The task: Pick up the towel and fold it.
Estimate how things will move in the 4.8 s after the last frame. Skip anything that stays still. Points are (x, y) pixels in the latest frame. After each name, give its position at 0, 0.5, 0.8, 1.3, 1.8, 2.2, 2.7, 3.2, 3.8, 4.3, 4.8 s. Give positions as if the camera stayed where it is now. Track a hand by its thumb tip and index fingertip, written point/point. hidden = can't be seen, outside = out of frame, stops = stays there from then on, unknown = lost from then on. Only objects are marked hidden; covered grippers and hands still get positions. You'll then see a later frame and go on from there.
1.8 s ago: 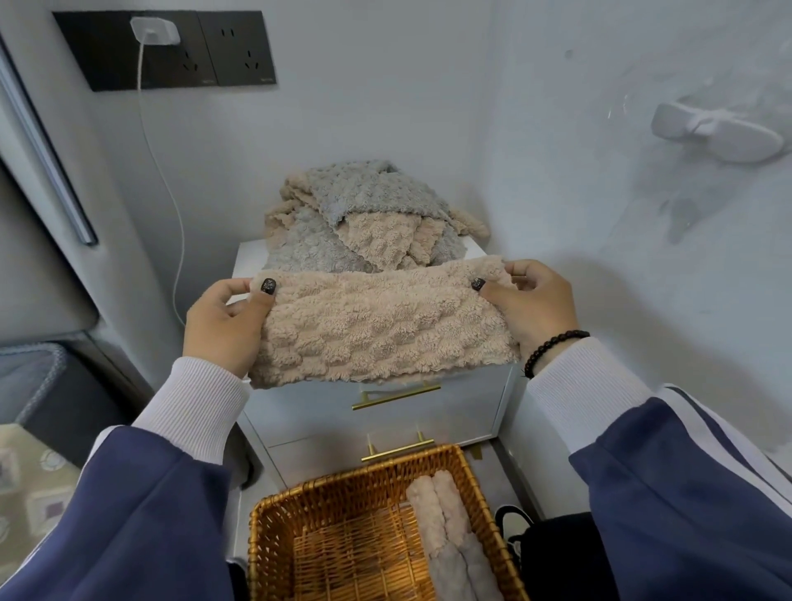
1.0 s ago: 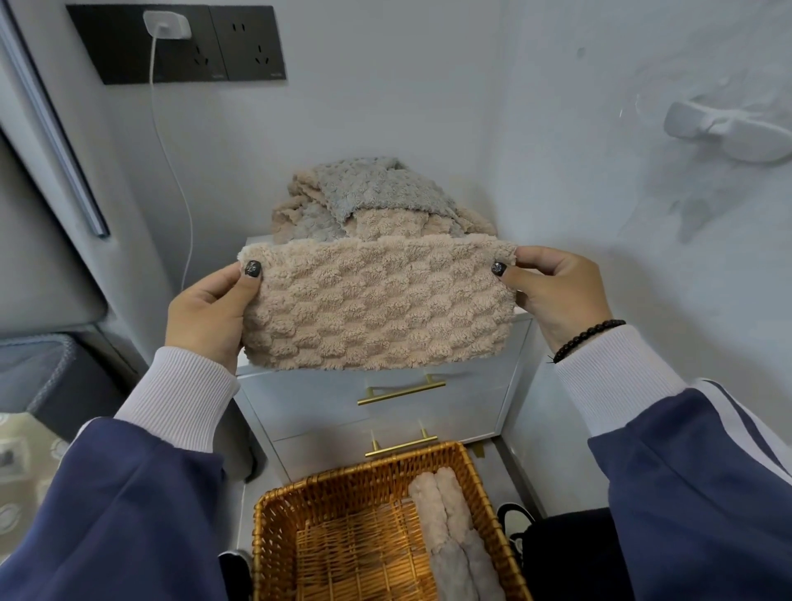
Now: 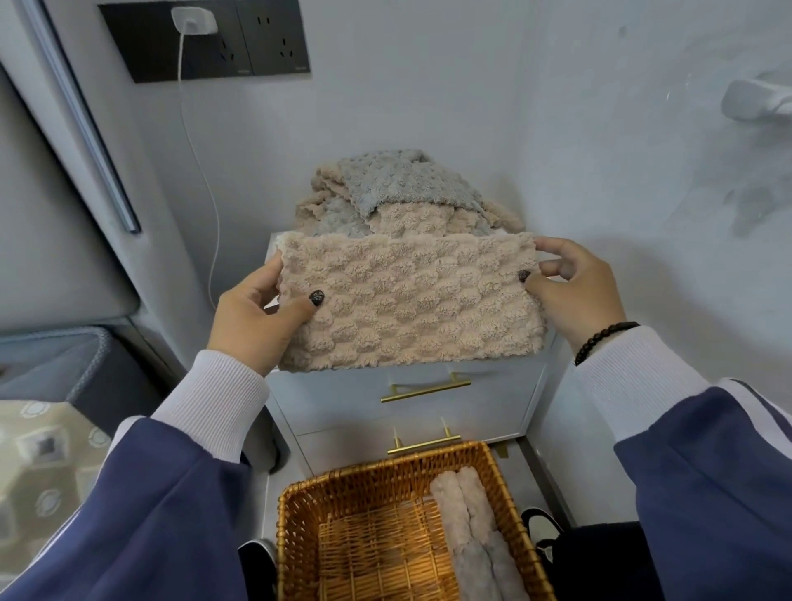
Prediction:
beige textured towel: (411, 300) (403, 312) (401, 340) (403, 345) (421, 367) (412, 372) (415, 380) (425, 380) (421, 389) (398, 327) (419, 399)
left hand: (318, 304)/(300, 250) (341, 322)/(322, 261) (380, 345)/(355, 275) (378, 337)/(384, 282) (382, 330)/(396, 294) (369, 340)/(392, 304) (371, 349)/(403, 321) (384, 344)/(409, 326) (424, 373)/(416, 322) (364, 317)/(348, 283) (398, 361)/(391, 320)
right hand: (529, 277)/(526, 239) (480, 263)/(490, 232) (426, 290)/(438, 257) (418, 307)/(411, 281) (413, 306)/(424, 295) (416, 329)/(422, 310) (416, 325)/(424, 309) (419, 304)/(427, 308) (403, 315)/(406, 316) (411, 299)/(401, 301) (402, 381)/(407, 354)

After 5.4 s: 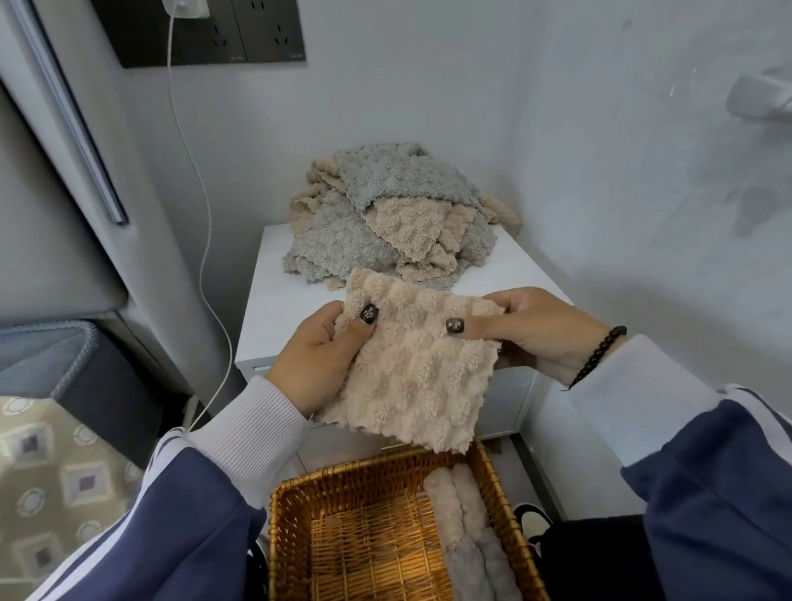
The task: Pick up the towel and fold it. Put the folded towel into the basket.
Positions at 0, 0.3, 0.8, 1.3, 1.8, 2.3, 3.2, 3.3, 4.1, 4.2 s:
beige textured towel: (415, 362) (403, 352) (431, 356) (436, 347) (414, 377) (405, 474) (406, 528) (405, 531) (400, 524) (407, 525)
left hand: (371, 313)/(382, 313) (368, 305)/(377, 308) (409, 364)/(400, 323) (388, 381)/(400, 329) (357, 356)/(368, 371) (383, 555)/(387, 480) (369, 511)/(382, 495) (369, 510)/(383, 492) (386, 509)/(393, 511) (393, 506)/(401, 508)
right hand: (450, 332)/(445, 323) (431, 347)/(411, 333) (466, 353)/(449, 343) (500, 371)/(452, 327) (451, 355)/(437, 368) (448, 509)/(428, 442) (420, 545)/(425, 532) (418, 550)/(420, 534) (409, 533)/(414, 530) (416, 531)/(418, 533)

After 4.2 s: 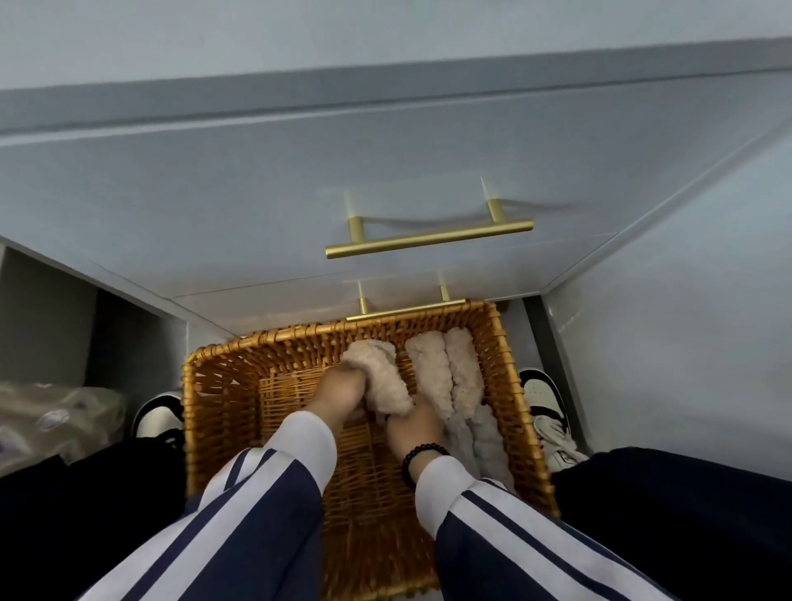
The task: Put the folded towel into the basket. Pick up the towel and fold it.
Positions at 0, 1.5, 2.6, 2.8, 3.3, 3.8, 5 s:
beige textured towel: (380, 377) (407, 391) (403, 351) (403, 351) (403, 351) (403, 351) hidden
left hand: (364, 377)/(374, 380) (418, 351)/(417, 365) (398, 372)/(388, 383) (387, 386)/(361, 373) unknown
right hand: (392, 408)/(395, 405) (396, 437)/(392, 431) (510, 401)/(485, 397) (577, 386)/(546, 379) unknown

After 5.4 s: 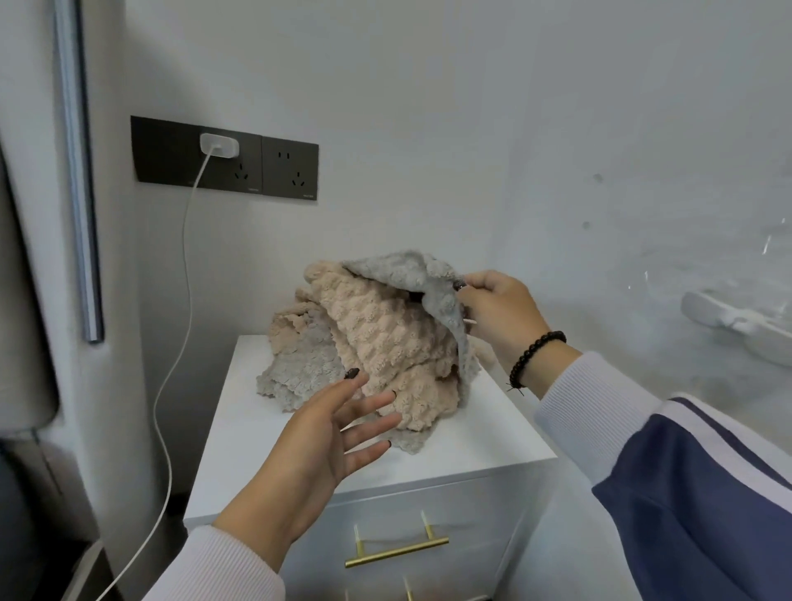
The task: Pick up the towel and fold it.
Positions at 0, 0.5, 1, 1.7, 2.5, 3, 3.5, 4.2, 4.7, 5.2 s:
grey textured towel: (427, 283) (383, 398) (397, 418) (417, 428) (356, 491) (379, 441) (376, 437) (403, 511) (416, 527) (401, 552)
beige textured towel: (381, 328) (381, 328) (381, 328) (381, 328) (329, 383) (356, 308) (353, 300) (367, 300) stops
left hand: (364, 378)/(373, 376) (335, 440)/(333, 389) (365, 433)/(361, 413) (370, 396)/(382, 408) (276, 439)/(278, 440) (292, 418)/(306, 409) (316, 400)/(328, 392) (403, 422)/(419, 432) (373, 512)/(342, 523) (354, 468)/(365, 474)
right hand: (454, 293)/(446, 284) (385, 341)/(376, 332) (389, 340)/(390, 354) (398, 404)/(378, 406) (323, 409)/(368, 385) (370, 333)/(403, 300) (392, 340)/(387, 301) (402, 440)/(410, 424) (475, 411)/(470, 412) (403, 480)/(406, 507)

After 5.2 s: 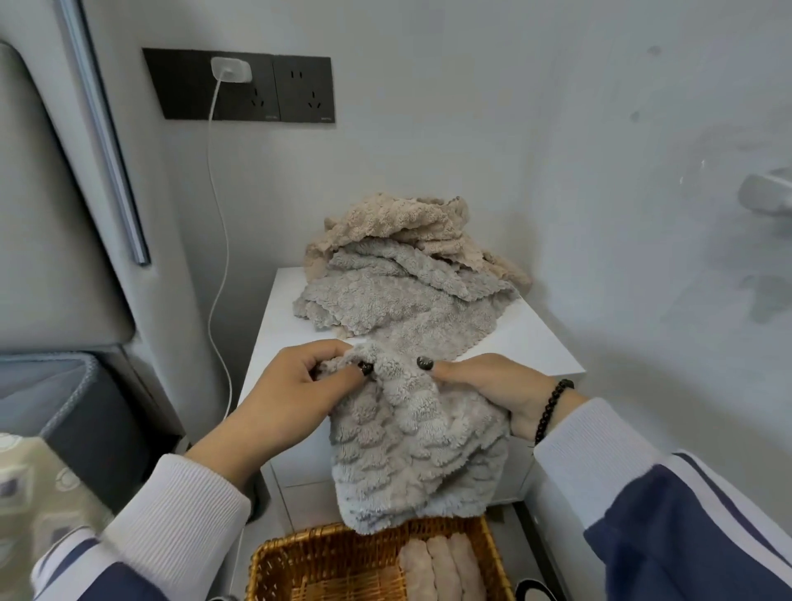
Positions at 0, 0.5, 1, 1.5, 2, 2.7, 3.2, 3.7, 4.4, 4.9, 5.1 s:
grey textured towel: (415, 440) (394, 415) (366, 382) (380, 357) (388, 367) (377, 367) (375, 353) (379, 357) (377, 363) (374, 362) (369, 367)
left hand: (367, 366)/(376, 371) (317, 385)/(309, 378) (271, 315)/(267, 340) (306, 279)/(321, 286) (311, 325)/(301, 310) (299, 335)/(308, 321) (290, 329)/(294, 307) (306, 359)/(294, 326) (302, 381)/(289, 338) (300, 365)/(281, 321) (301, 379)/(284, 337)
right hand: (411, 375)/(421, 405) (455, 337)/(496, 339) (450, 310)/(450, 310) (471, 286)/(451, 291) (467, 326)/(460, 309) (449, 335)/(444, 317) (452, 336)/(453, 308) (449, 358)/(458, 321) (451, 367)/(458, 325) (461, 343)/(464, 307) (418, 339)/(411, 313)

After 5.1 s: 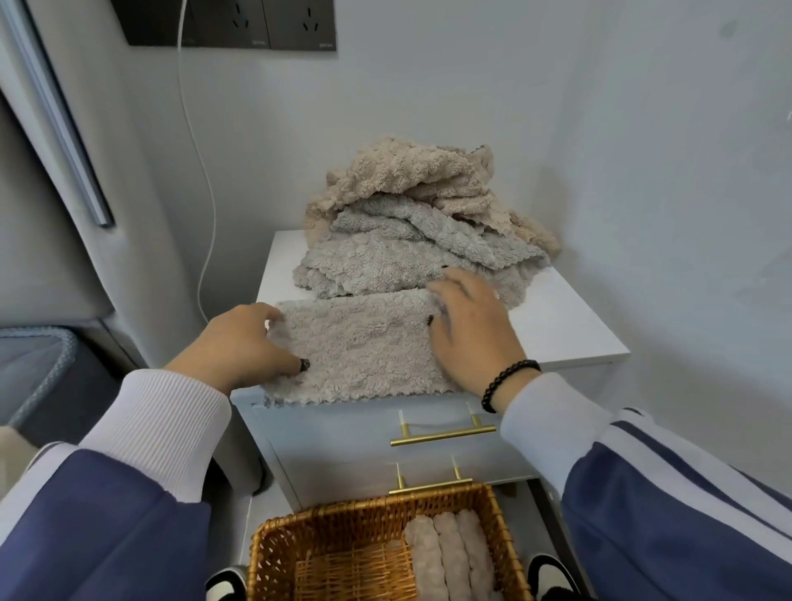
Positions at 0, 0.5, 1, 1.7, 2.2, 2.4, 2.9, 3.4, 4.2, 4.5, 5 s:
grey textured towel: (381, 347) (386, 341) (386, 341) (403, 354) (430, 394) (439, 416) (446, 360) (434, 382) (419, 414) (433, 416) (451, 432)
left hand: (304, 361)/(284, 312) (350, 336)/(338, 297) (314, 320)/(272, 300) (325, 352)/(291, 361) (355, 414)/(338, 374) (340, 430)/(350, 398) (342, 349)/(349, 338) (355, 339)/(368, 323) (388, 350)/(419, 351) (422, 384)/(434, 350) (442, 390)/(449, 358)
right hand: (438, 315)/(430, 284) (382, 337)/(366, 304) (452, 314)/(483, 283) (488, 322)/(506, 307) (539, 367)/(545, 364) (572, 357)/(580, 361) (568, 301)/(582, 287) (494, 324)/(507, 293) (421, 396)/(405, 341) (466, 375)/(445, 330) (465, 353)/(479, 339)

